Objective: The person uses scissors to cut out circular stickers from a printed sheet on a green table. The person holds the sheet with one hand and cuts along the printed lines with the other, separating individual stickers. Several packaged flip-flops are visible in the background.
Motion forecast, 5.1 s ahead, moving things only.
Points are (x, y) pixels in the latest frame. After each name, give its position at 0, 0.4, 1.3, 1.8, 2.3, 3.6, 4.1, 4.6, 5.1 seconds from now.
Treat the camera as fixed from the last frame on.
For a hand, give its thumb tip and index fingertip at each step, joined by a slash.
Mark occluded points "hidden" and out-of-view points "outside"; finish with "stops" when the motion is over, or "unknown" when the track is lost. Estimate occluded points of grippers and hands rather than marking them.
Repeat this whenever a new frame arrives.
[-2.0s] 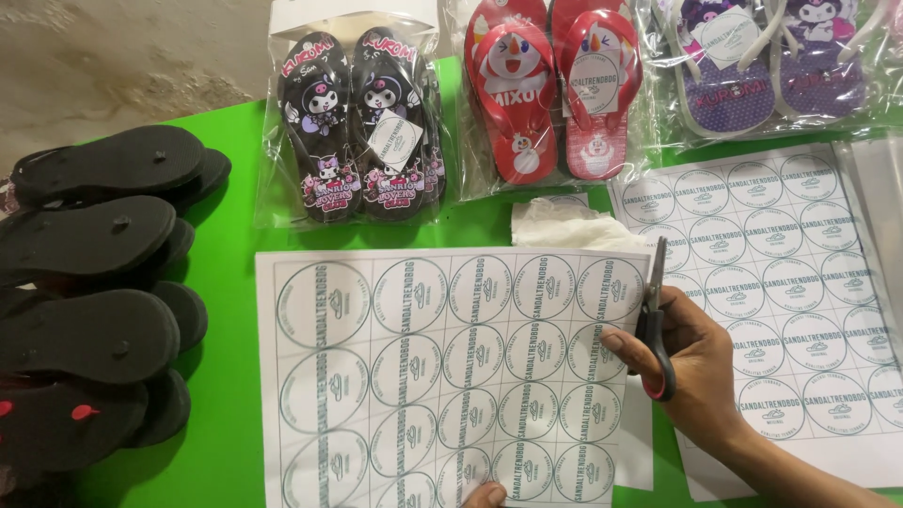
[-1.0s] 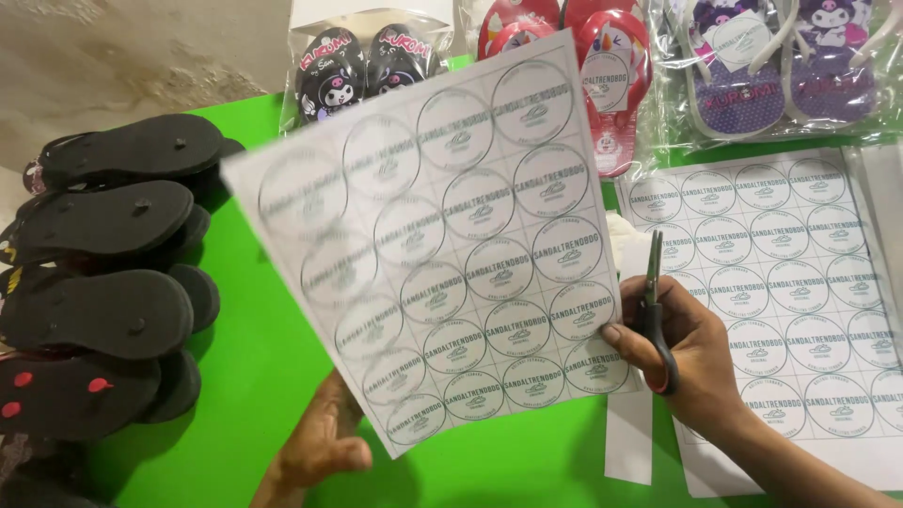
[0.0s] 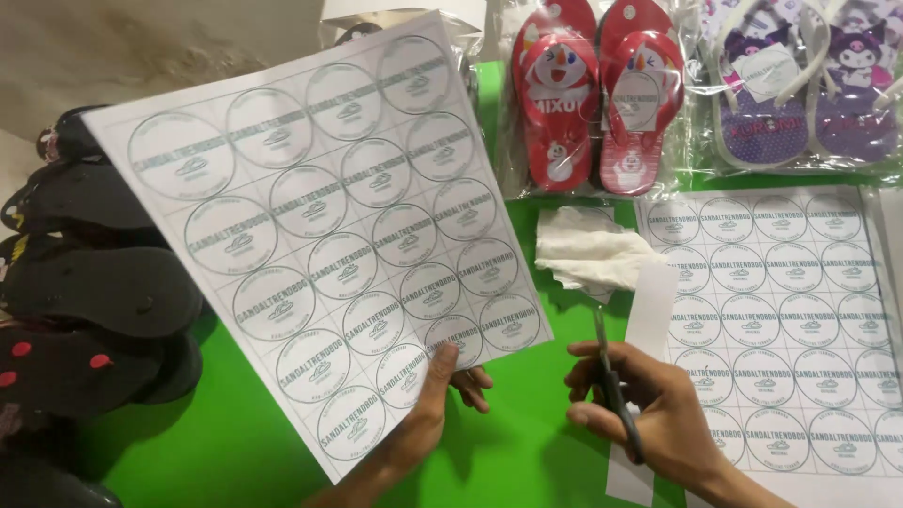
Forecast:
printed sheet of round stickers: (360, 254) (332, 265) (348, 263) (352, 265) (352, 268) (353, 266) (359, 269) (362, 270) (370, 274)
black and red scissors: (611, 384) (577, 403) (574, 397) stops
left hand: (454, 349)/(486, 380) (462, 368)/(481, 397) (467, 372)/(486, 397) (465, 372)/(487, 399) (465, 370)/(489, 399) (465, 369)/(487, 395) (467, 373)/(491, 404) (469, 376)/(494, 404) (472, 380)/(496, 411)
right hand: (571, 414)/(572, 357) (543, 442)/(540, 373) (540, 439)/(539, 369) (539, 440)/(537, 368) (542, 440)/(538, 367) (538, 433)/(537, 367) (539, 437)/(537, 369) (538, 432)/(537, 372) (535, 431)/(551, 405)

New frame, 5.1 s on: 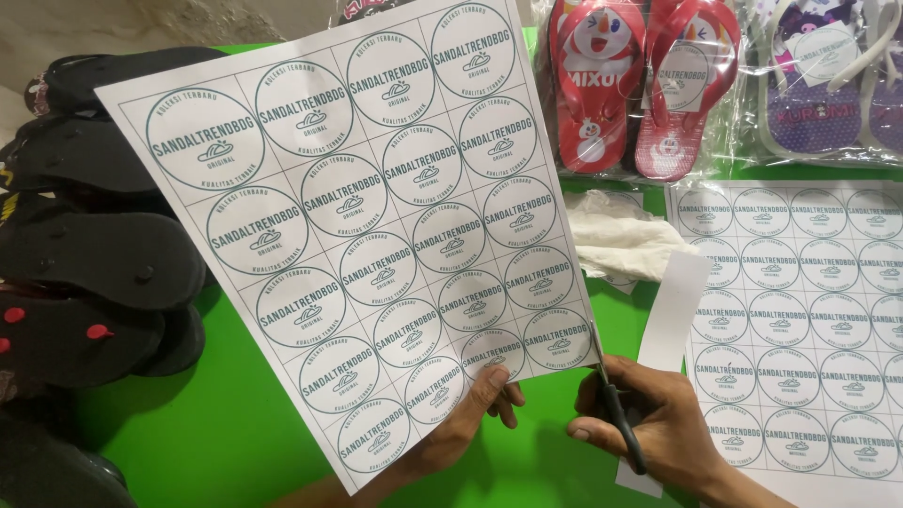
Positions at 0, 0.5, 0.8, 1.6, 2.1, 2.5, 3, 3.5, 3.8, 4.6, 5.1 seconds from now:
printed sheet of round stickers: (398, 254) (402, 256) (411, 259) (418, 261) (424, 261) (427, 261) (427, 260) (427, 263) (428, 266) (437, 268) (443, 271)
left hand: (500, 372)/(519, 404) (501, 375)/(517, 408) (505, 381)/(521, 413) (509, 385)/(524, 418) (512, 386)/(524, 421) (512, 382)/(529, 420) (514, 378)/(527, 429) (522, 389)/(517, 437) (524, 389)/(515, 438) stops
right hand: (568, 430)/(583, 404) (569, 427)/(582, 401) (573, 432)/(580, 386) (574, 429)/(581, 376) (576, 425)/(584, 379) (574, 417)/(583, 381) (573, 419)/(584, 383) (576, 419)/(583, 366) (576, 416)/(584, 364) (580, 409)/(585, 360) (586, 408)/(589, 358)

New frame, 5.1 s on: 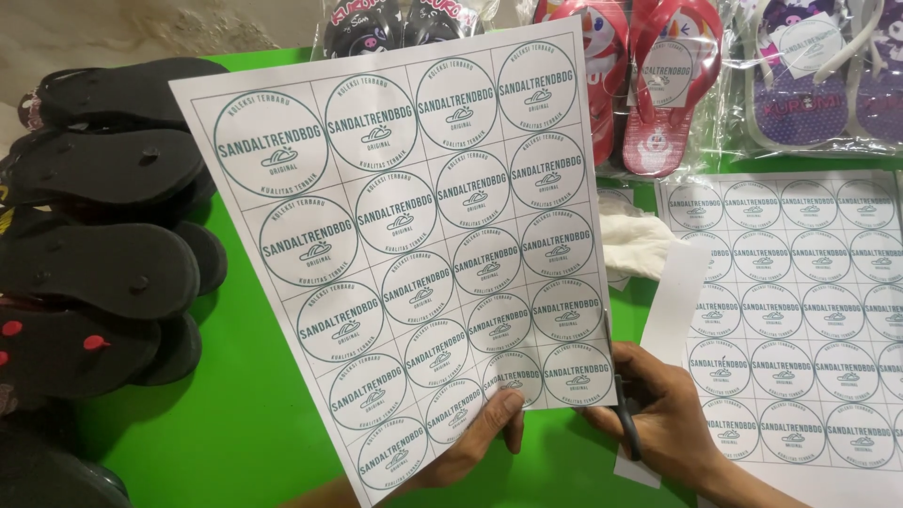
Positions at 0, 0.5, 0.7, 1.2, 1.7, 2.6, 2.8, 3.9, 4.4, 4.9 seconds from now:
printed sheet of round stickers: (435, 274) (438, 276) (440, 279) (445, 281) (445, 281) (456, 288) (464, 293) (476, 307) (501, 281) (522, 285)
black and red scissors: (619, 389) (621, 390) (621, 390) (624, 390) (625, 391) (630, 391) (632, 391) (641, 388) (661, 365) (655, 362)
left hand: (520, 394)/(510, 445) (520, 396)/(510, 449) (522, 399)/(511, 454) (527, 401)/(507, 450) (530, 404)/(508, 451) (532, 409)/(511, 453) (536, 412)/(512, 459) (545, 429)/(514, 478) (488, 486)/(488, 497) (425, 306)/(438, 279)
right hand: (582, 407)/(584, 356) (578, 411)/(582, 357) (579, 415)/(584, 354) (578, 414)/(586, 352) (579, 411)/(587, 352) (581, 405)/(590, 353) (581, 409)/(594, 350) (590, 398)/(604, 343) (605, 392)/(628, 352) (604, 377)/(621, 340)

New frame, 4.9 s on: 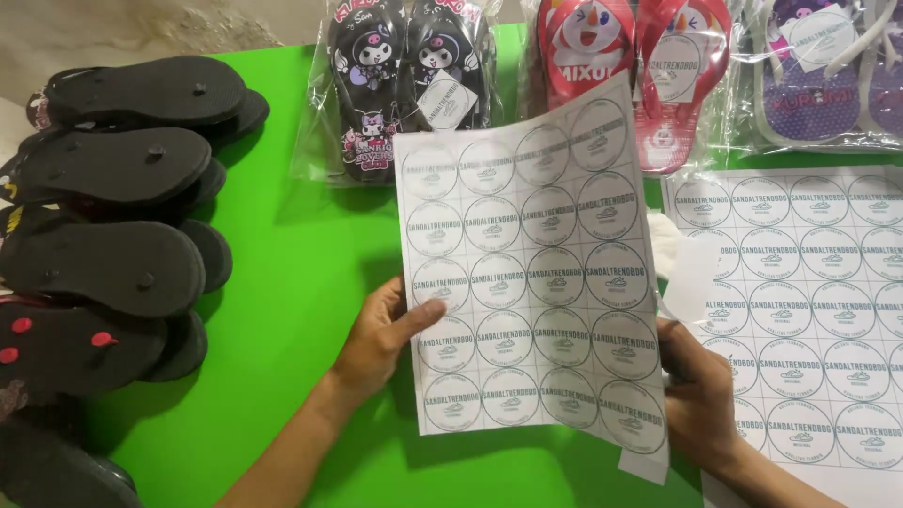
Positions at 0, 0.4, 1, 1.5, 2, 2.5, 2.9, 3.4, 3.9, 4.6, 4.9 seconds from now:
printed sheet of round stickers: (529, 282) (507, 259) (492, 268) (490, 266) (496, 291) (498, 291) (503, 296) (505, 296) (512, 307) (521, 319) (521, 319)
black and red scissors: (663, 360) (666, 353) (649, 357) (644, 358) (652, 363) (654, 363) (658, 359) (657, 356) (663, 350) (670, 341) (670, 340)
left hand: (431, 303)/(444, 276) (414, 297)/(422, 281) (398, 301)/(400, 263) (392, 295)/(387, 269) (390, 306)/(394, 284) (394, 305)/(398, 280) (402, 313)/(414, 303) (402, 313)/(416, 326) (411, 319)/(418, 350) (422, 326)/(425, 348) (421, 323)/(424, 352)

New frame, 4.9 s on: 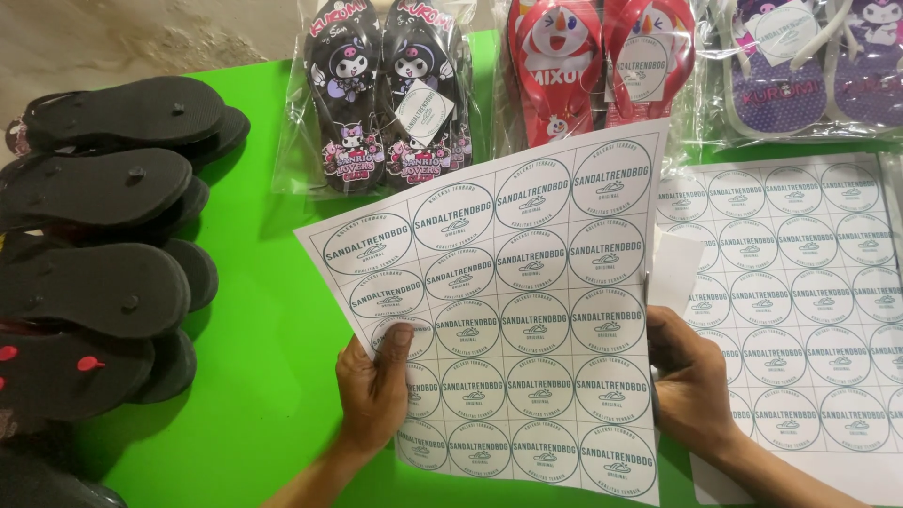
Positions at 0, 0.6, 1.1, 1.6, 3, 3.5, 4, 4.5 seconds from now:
printed sheet of round stickers: (502, 322) (509, 331) (510, 331) (518, 342) (510, 354) (513, 359) (516, 367) (519, 367)
left hand: (403, 331)/(407, 359) (414, 336)/(418, 352) (412, 335)/(419, 319) (421, 343)/(432, 339) (407, 330)/(417, 314) (413, 335)/(424, 342) (415, 336)/(430, 328) (418, 336)/(433, 327)
right hand: (601, 374)/(615, 325) (605, 367)/(622, 318) (603, 366)/(621, 320) (609, 362)/(632, 313) (603, 364)/(612, 316) (604, 366)/(616, 316) (610, 359)/(624, 315) (609, 360)/(623, 312)

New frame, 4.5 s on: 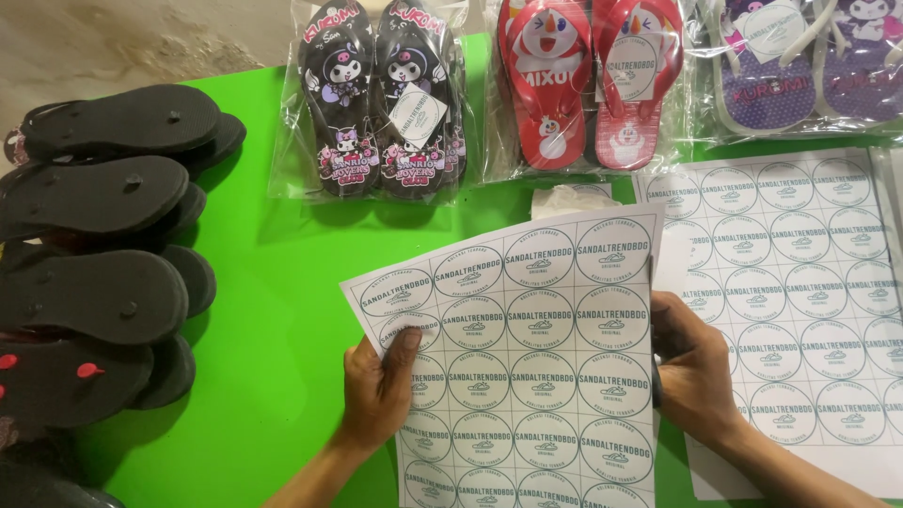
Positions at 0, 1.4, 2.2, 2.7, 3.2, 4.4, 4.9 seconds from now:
printed sheet of round stickers: (514, 367) (521, 377) (525, 383) (523, 384) (495, 404) (515, 289) (553, 277)
black and red scissors: (655, 333) (668, 324) (674, 322) (672, 320) (684, 285) (693, 284) (716, 281)
thin white paper trimming: hidden hidden hidden hidden (643, 273) (763, 236) (763, 236)
left hand: (413, 337)/(428, 328) (424, 346)/(438, 347) (428, 348)/(440, 347) (427, 347)/(439, 347) (441, 350)/(456, 338) (334, 344)/(418, 322) unknown
right hand: (603, 358)/(617, 311) (614, 350)/(636, 307) (616, 349)/(644, 302) (616, 347)/(641, 291) (674, 306)/(639, 267) (640, 293)/(658, 271) (665, 281)/(684, 258)

